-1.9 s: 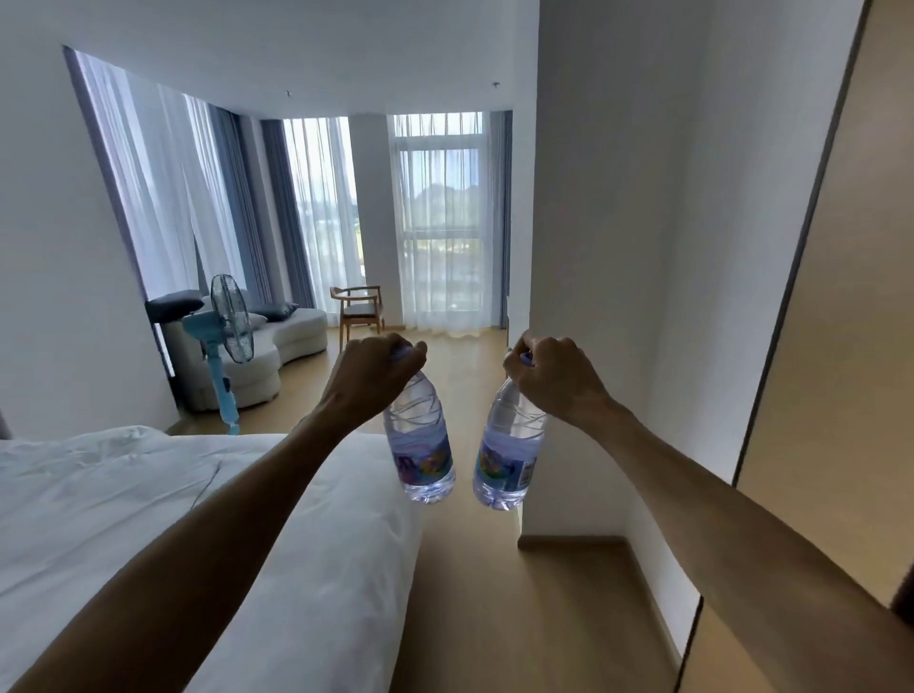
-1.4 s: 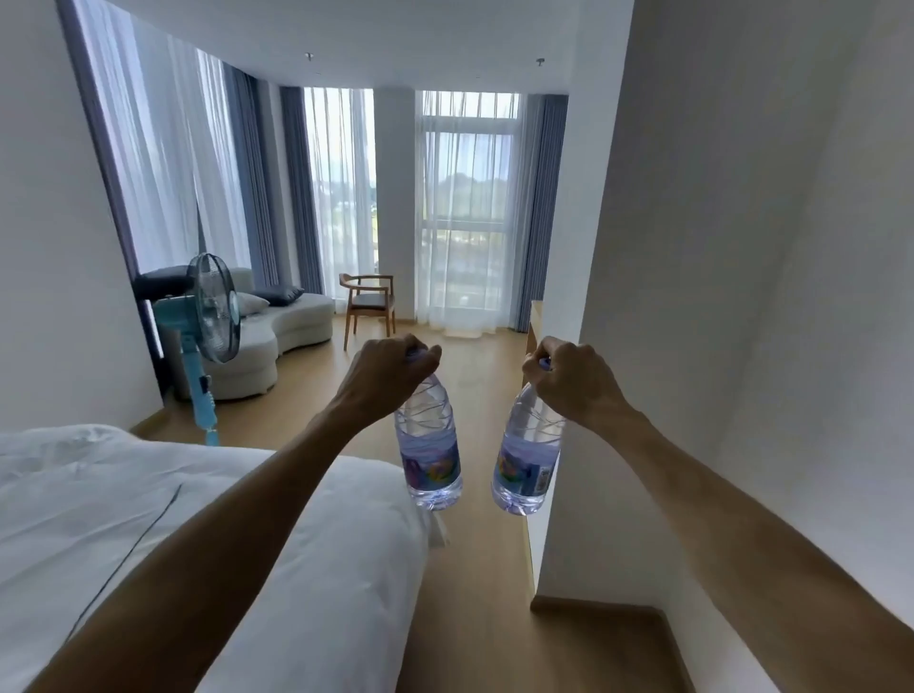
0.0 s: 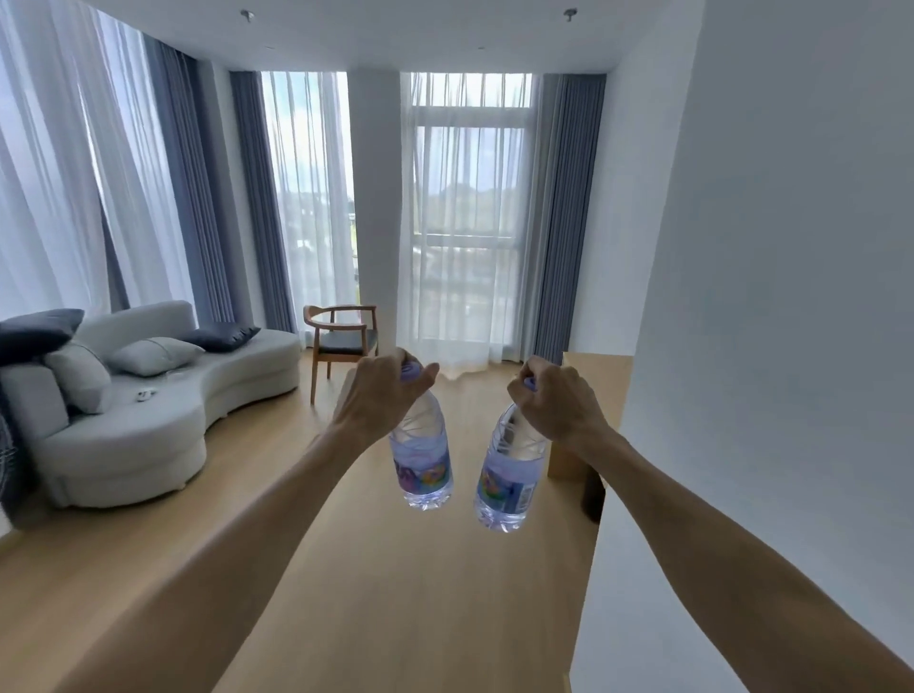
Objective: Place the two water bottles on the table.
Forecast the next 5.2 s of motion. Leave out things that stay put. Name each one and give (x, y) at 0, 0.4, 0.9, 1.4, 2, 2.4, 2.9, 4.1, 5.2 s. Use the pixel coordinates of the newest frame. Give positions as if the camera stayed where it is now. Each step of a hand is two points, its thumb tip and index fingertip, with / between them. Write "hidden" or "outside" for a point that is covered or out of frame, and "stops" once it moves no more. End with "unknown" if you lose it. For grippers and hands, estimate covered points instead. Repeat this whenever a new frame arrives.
clear water bottle with purple cap: (420, 446) (449, 363) (477, 328) (494, 309) (539, 296) (582, 304) (628, 318) (656, 336) (648, 322)
clear water bottle with purple cap: (511, 464) (503, 386) (514, 341) (523, 323) (563, 307) (603, 311) (645, 325) (661, 338) (653, 324)
left hand: (435, 364)/(411, 379) (455, 308)/(447, 317) (478, 285)/(471, 294) (494, 276)/(488, 285) (544, 277)/(538, 283) (590, 292)/(583, 295) (641, 317)/(632, 315) (668, 345)/(673, 343) (687, 303)/(691, 301)
right hand: (516, 380)/(524, 390) (509, 326)/(513, 333) (517, 296)/(520, 302) (528, 288)/(530, 294) (575, 286)/(575, 289) (618, 296)/(618, 299) (666, 322)/(666, 326) (668, 344)/(676, 345) (683, 318)/(695, 321)

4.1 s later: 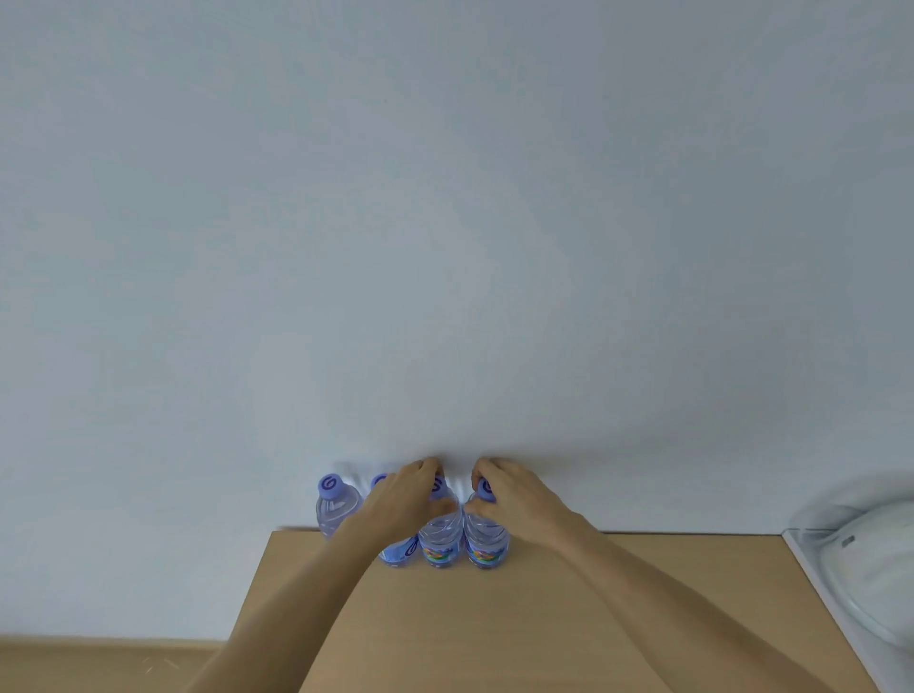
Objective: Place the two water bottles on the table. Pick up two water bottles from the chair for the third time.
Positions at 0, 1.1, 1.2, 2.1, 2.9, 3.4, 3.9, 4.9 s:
clear water bottle with purple cap: (441, 527) (445, 549) (445, 549) hidden hidden hidden hidden hidden
clear water bottle with purple cap: (486, 529) (494, 546) (494, 546) hidden hidden hidden hidden hidden
left hand: (454, 501)/(435, 479) (594, 419)/(594, 401) (676, 421)/(677, 402) unknown
right hand: (467, 505)/(482, 487) (670, 477)/(688, 453) (772, 491)/(790, 462) unknown

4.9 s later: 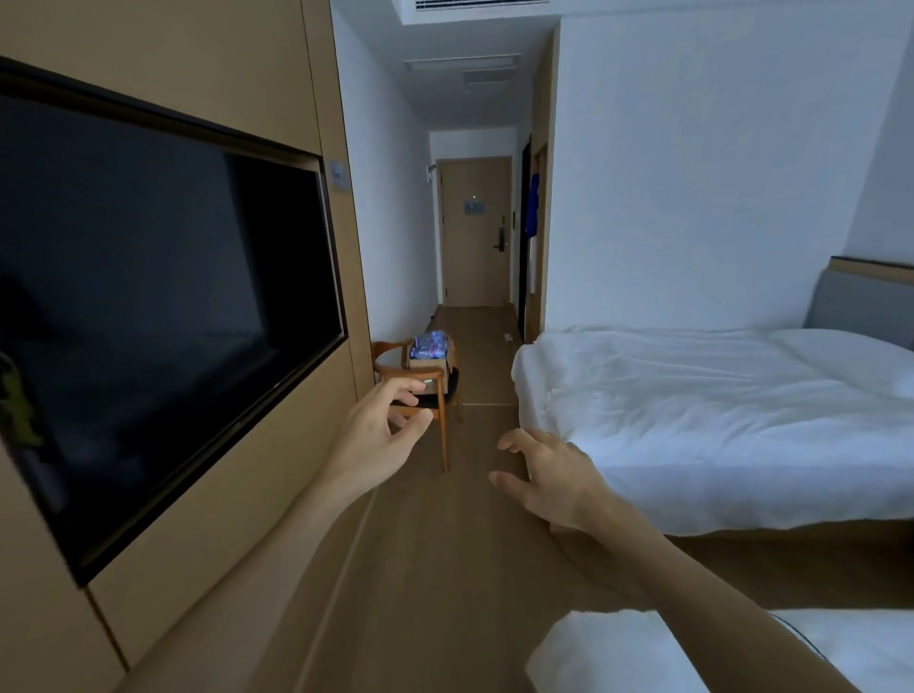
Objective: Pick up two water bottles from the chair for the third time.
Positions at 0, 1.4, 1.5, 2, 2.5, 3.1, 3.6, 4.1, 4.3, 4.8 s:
left hand: (428, 411)/(426, 386) (443, 288)/(443, 280) (445, 283)/(444, 277) (448, 283)/(448, 278) (448, 280)/(447, 275) (439, 287)/(439, 286) (419, 311)/(417, 311) (416, 332)/(415, 336) (419, 335)/(417, 339) (420, 330)/(418, 331)
right hand: (492, 472)/(501, 444) (469, 312)/(473, 305) (469, 306)/(473, 299) (467, 301)/(470, 297) (463, 293)/(464, 292) (456, 296)/(455, 297) (438, 312)/(436, 313) (431, 322)/(430, 323) (430, 323)/(428, 325) (421, 328)/(420, 331)

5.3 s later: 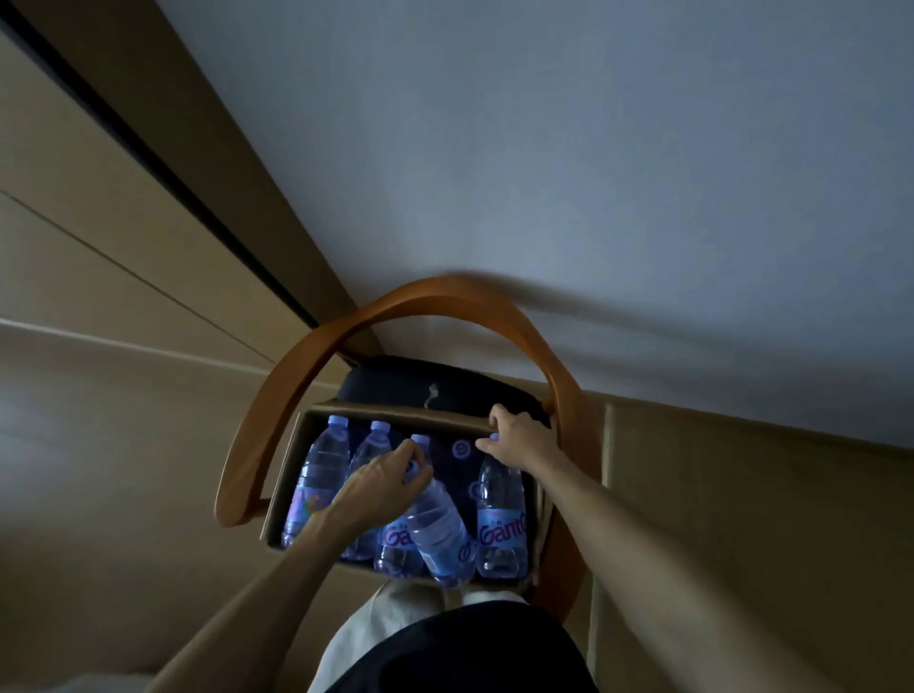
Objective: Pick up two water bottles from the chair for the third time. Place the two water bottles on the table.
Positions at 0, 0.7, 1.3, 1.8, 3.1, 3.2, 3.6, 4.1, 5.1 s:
clear water bottle with purple cap: (437, 529) (434, 533) (201, 490) outside outside outside outside outside outside
clear water bottle with purple cap: (501, 514) (505, 530) (326, 449) outside outside outside outside outside outside
left hand: (426, 471)/(415, 471) (420, 470)/(406, 485) (108, 454)/(101, 477) outside unknown
right hand: (481, 438)/(495, 422) (486, 458)/(499, 465) (291, 372)/(307, 376) outside outside outside outside outside outside

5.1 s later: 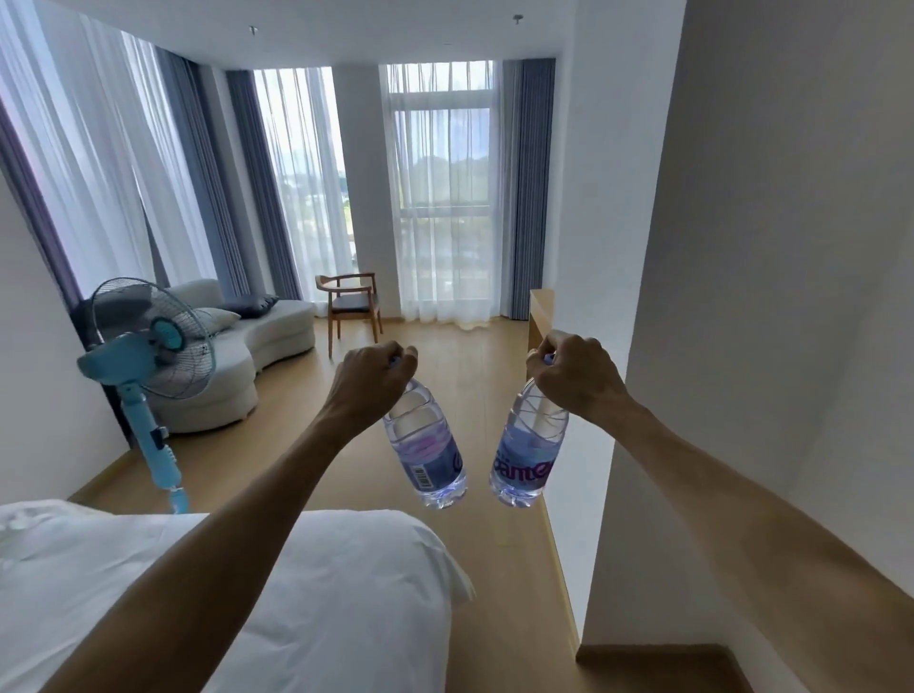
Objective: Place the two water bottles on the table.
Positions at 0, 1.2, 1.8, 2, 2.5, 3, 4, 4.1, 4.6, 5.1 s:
clear water bottle with purple cap: (424, 442) (447, 303) (454, 275) (459, 267) (472, 257) (499, 247) (574, 258) (579, 263) (597, 273) (601, 278)
clear water bottle with purple cap: (528, 440) (493, 305) (490, 279) (490, 272) (499, 262) (520, 254) (584, 264) (587, 267) (599, 272) (603, 277)
left hand: (413, 350)/(404, 377) (445, 258)/(442, 271) (455, 241)/(452, 248) (459, 236)/(455, 244) (470, 231)/(466, 238) (503, 230)/(496, 233) (584, 253)/(577, 253) (591, 258)/(584, 259) (610, 273)/(609, 274) (610, 279)/(615, 278)
right hand: (532, 352)/(538, 362) (491, 264)/(494, 267) (489, 247)/(491, 249) (490, 242)/(492, 245) (501, 238)/(502, 241) (530, 238)/(529, 240) (600, 260)/(600, 262) (604, 264)/(604, 266) (613, 277)/(615, 278) (609, 281)/(616, 281)

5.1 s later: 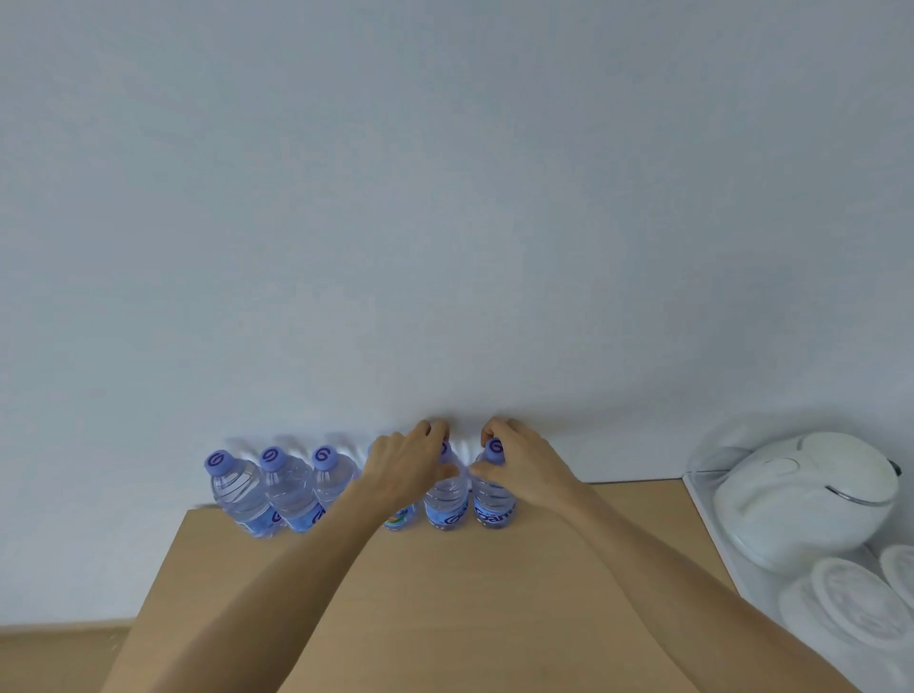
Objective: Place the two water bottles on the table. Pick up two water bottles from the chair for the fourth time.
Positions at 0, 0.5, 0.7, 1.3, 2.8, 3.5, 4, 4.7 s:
clear water bottle with purple cap: (446, 492) (437, 489) (436, 488) (412, 504) hidden hidden hidden hidden
clear water bottle with purple cap: (493, 490) (481, 487) (481, 488) (463, 502) hidden hidden hidden hidden
left hand: (454, 458)/(436, 436) (432, 466)/(429, 437) (435, 458)/(429, 429) (520, 378)/(523, 367) unknown
right hand: (473, 467)/(489, 447) (465, 466)/(483, 449) (464, 469)/(482, 445) (579, 450)/(605, 435) unknown

